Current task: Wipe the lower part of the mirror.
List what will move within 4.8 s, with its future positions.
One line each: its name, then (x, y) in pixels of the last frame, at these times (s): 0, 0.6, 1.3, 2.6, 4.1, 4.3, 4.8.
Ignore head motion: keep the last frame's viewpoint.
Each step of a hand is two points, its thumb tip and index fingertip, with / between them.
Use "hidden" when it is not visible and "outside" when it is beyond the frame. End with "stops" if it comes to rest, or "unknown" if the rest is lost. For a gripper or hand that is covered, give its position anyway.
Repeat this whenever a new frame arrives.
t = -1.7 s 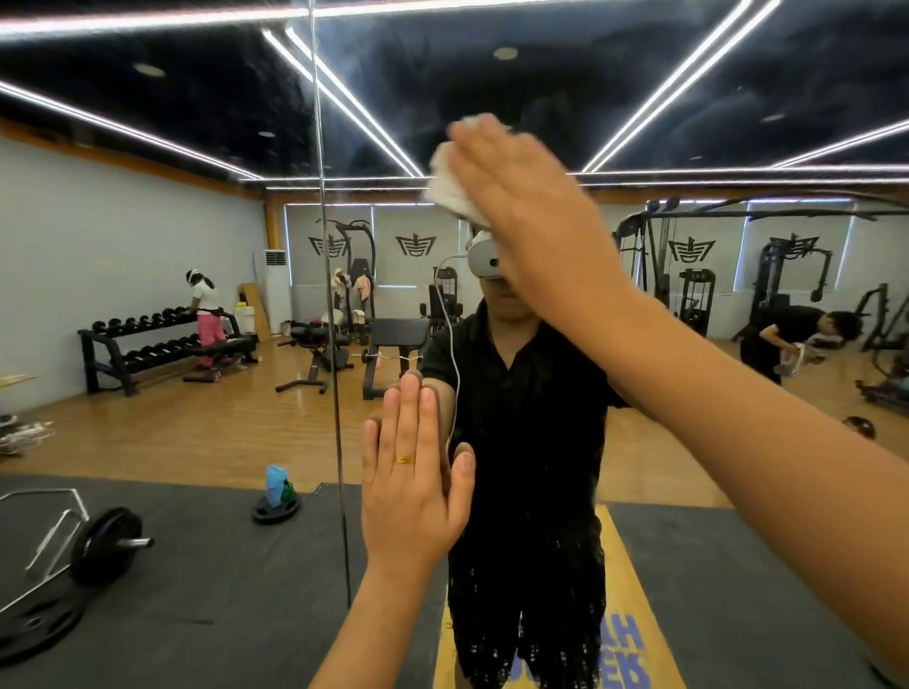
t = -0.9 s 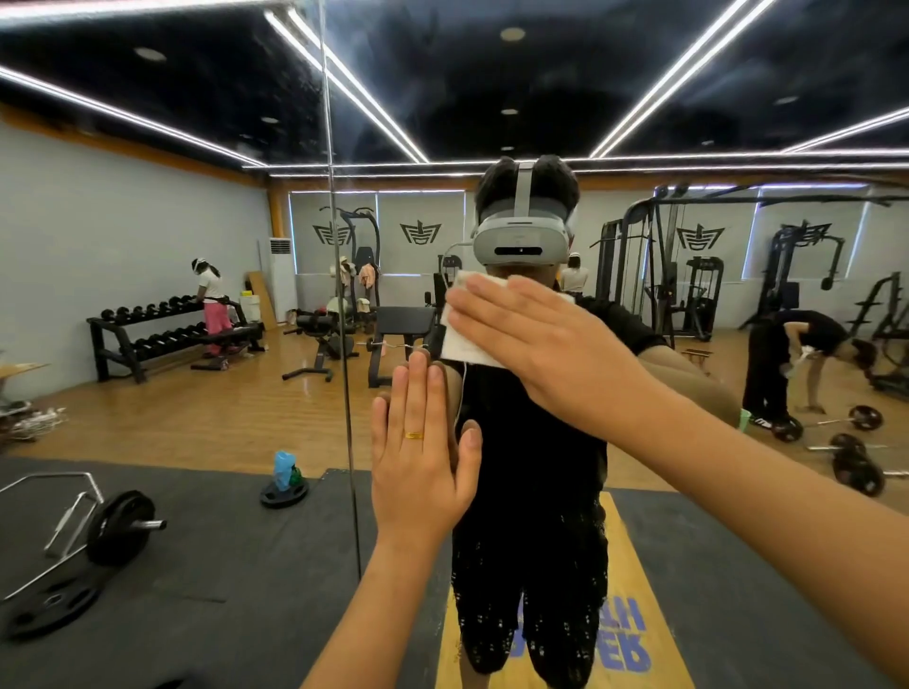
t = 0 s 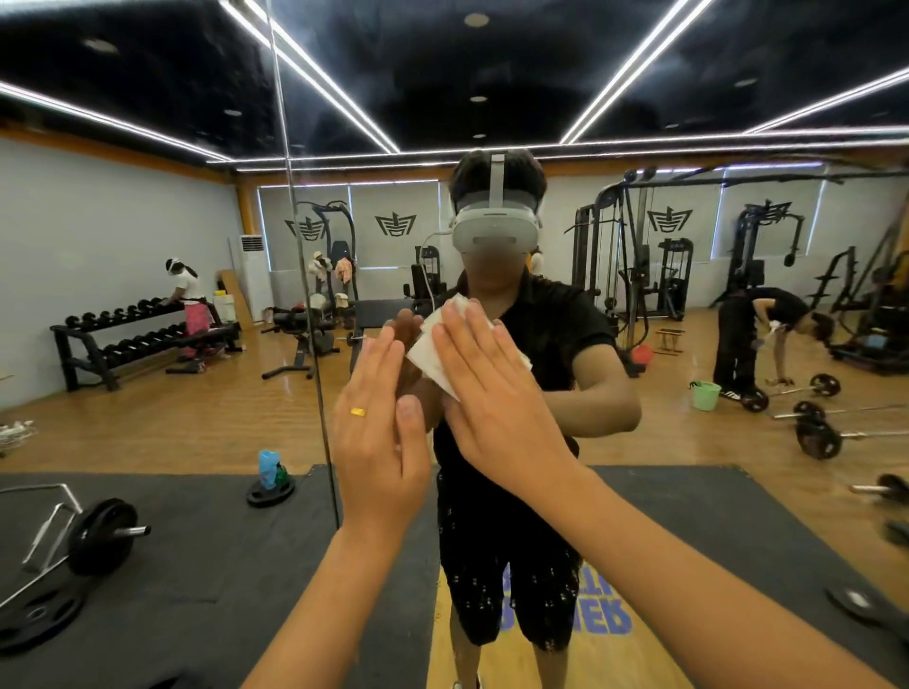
folded white paper towel: (463, 348) (466, 384) (454, 373) (400, 433) (431, 458) (444, 417) (497, 400)
left hand: (402, 389)/(392, 340) (480, 422)/(444, 362) (474, 405)/(461, 358) (423, 456)/(404, 410) (459, 484)/(437, 437) (471, 442)/(452, 399) (515, 428)/(513, 380)
right hand: (454, 390)/(447, 318) (554, 457)/(543, 384) (614, 463)/(615, 409) (599, 485)/(615, 436) (584, 482)/(617, 433) stops

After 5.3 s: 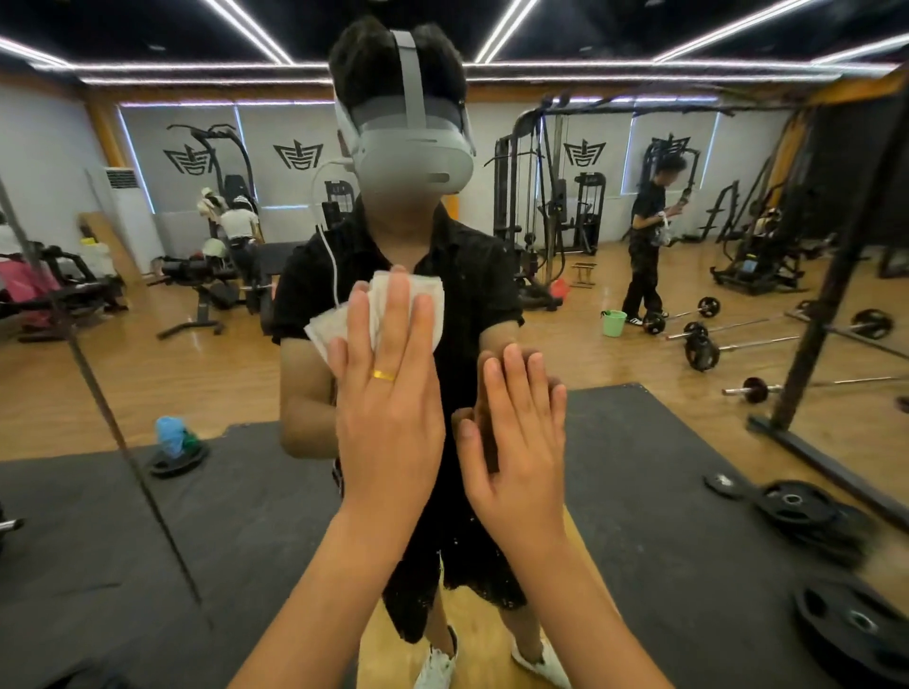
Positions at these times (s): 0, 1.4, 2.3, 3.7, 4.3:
folded white paper towel: (386, 318) (552, 338) (662, 318) (731, 285) (756, 365)
left hand: (416, 353)/(407, 286) (583, 366)/(568, 314) (694, 349)/(683, 290) (746, 319)/(761, 264) (769, 391)/(785, 340)
right hand: (476, 409)/(508, 349) (636, 395)/(683, 338) (746, 403)/(767, 353) (795, 412)/(813, 356) (864, 384)/(879, 339)

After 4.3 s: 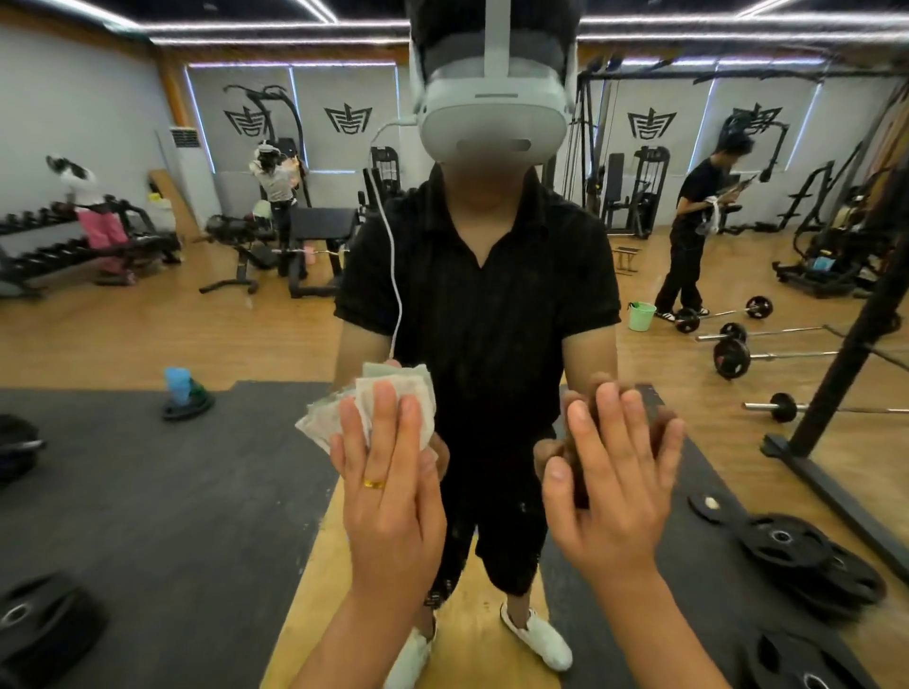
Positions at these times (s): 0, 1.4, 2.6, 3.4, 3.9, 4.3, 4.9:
folded white paper towel: (375, 415) (529, 303) (627, 394) (689, 356) (719, 339) (668, 398) (730, 346)
left hand: (418, 446)/(398, 389) (553, 342)/(562, 277) (651, 424)/(645, 368) (710, 398)/(735, 339) (763, 374)/(771, 304) (682, 433)/(701, 375) (749, 388)/(753, 328)
right hand: (564, 449)/(584, 396) (580, 445)/(591, 394) (699, 462)/(752, 408) (716, 471)/(763, 417) (706, 473)/(763, 415) (821, 487)/(862, 433) outside

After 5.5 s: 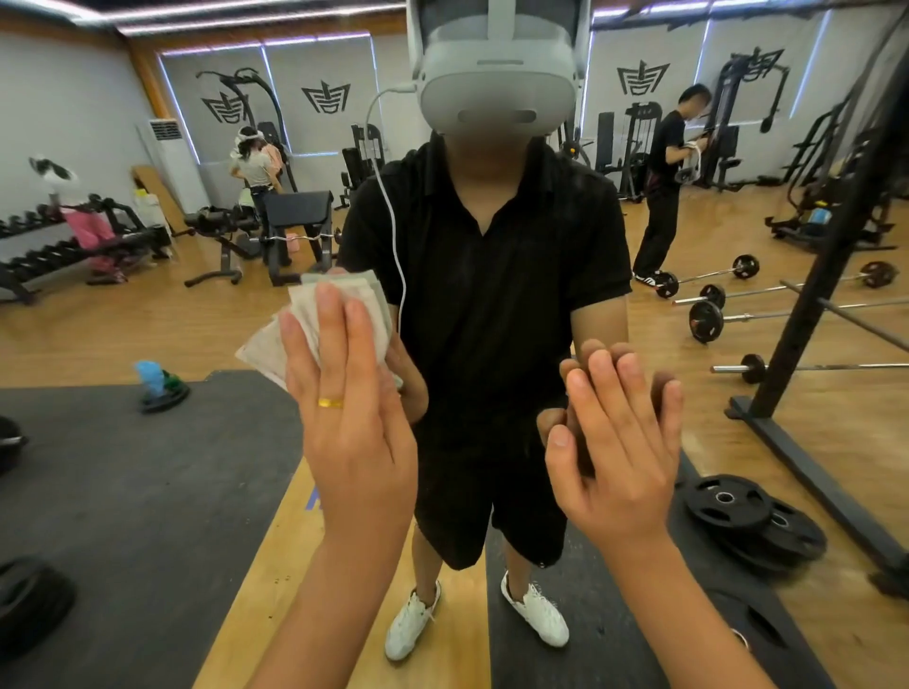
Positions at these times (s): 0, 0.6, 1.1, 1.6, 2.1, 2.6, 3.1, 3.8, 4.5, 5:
folded white paper towel: (321, 330) (426, 381) (448, 307) (459, 347) (457, 346) (459, 349) (494, 326) (519, 328) (638, 284) (713, 316)
left hand: (368, 372)/(338, 307) (460, 412)/(452, 357) (485, 347)/(472, 285) (497, 378)/(486, 319) (496, 382)/(489, 323) (499, 377)/(485, 324) (527, 363)/(527, 306) (548, 363)/(539, 301) (673, 331)/(669, 268) (742, 364)/(750, 301)
right hand: (569, 414)/(589, 362) (569, 413)/(585, 363) (564, 413)/(574, 364) (575, 418)/(580, 368) (573, 415)/(584, 362) (570, 415)/(575, 365) (591, 432)/(576, 382) outside stops

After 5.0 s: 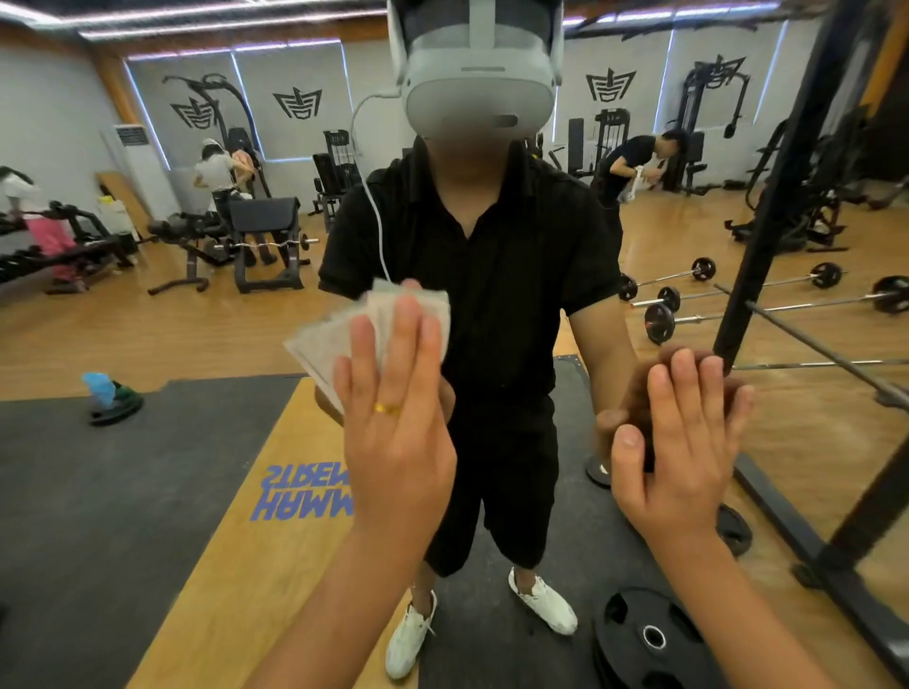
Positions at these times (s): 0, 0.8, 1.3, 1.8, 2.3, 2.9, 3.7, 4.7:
folded white paper towel: (376, 338) (500, 350) (541, 353) (545, 363) (540, 375) (536, 377) (631, 396) (732, 349)
left hand: (415, 381)/(409, 323) (525, 383)/(543, 317) (570, 381)/(582, 321) (570, 398)/(601, 340) (567, 406)/(589, 347) (563, 412)/(568, 354) (660, 422)/(654, 364) (737, 387)/(792, 324)
right hand: (635, 420)/(670, 361) (633, 417)/(660, 359) (634, 419)/(658, 364) (640, 416)/(667, 359) (634, 421)/(658, 364) outside outside outside

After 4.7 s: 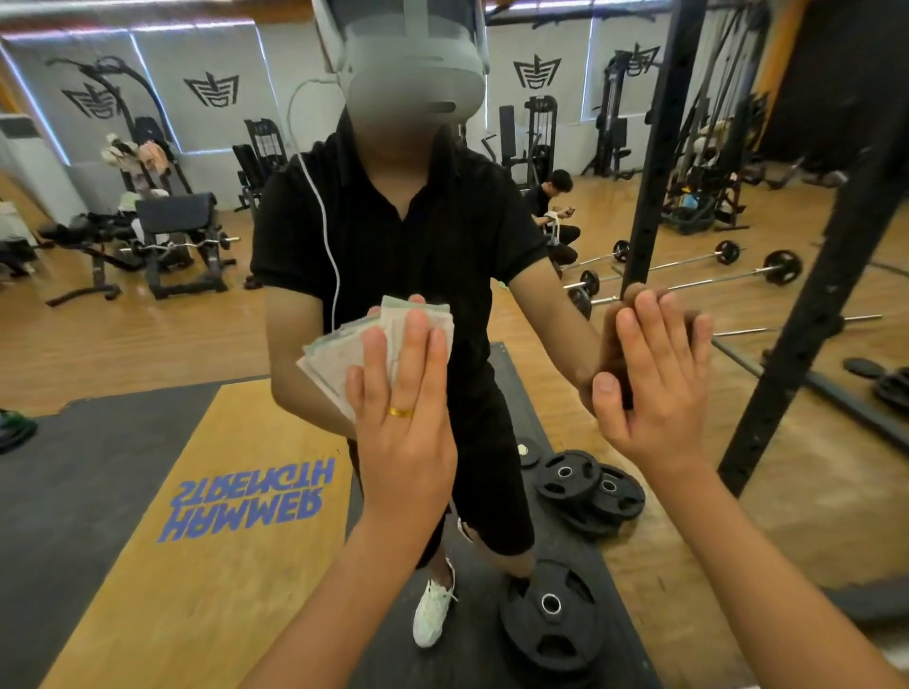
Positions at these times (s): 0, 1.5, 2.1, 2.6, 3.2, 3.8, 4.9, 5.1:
folded white paper towel: (381, 352) (489, 327) (494, 350) (493, 397) (544, 337) (655, 267) (708, 317) (708, 321)
left hand: (412, 385)/(410, 328) (521, 355)/(520, 297) (517, 382)/(533, 331) (510, 420)/(538, 375) (573, 363)/(570, 306) (689, 294)/(674, 239) (709, 356)/(749, 287) (711, 360)/(747, 291)
right hand: (609, 364)/(636, 301) (602, 364)/(614, 301) (608, 364)/(618, 300) (740, 371)/(763, 296) (790, 340)/(822, 272) (791, 336)/(797, 278) (867, 343)/(877, 286) (877, 331)/(902, 272)

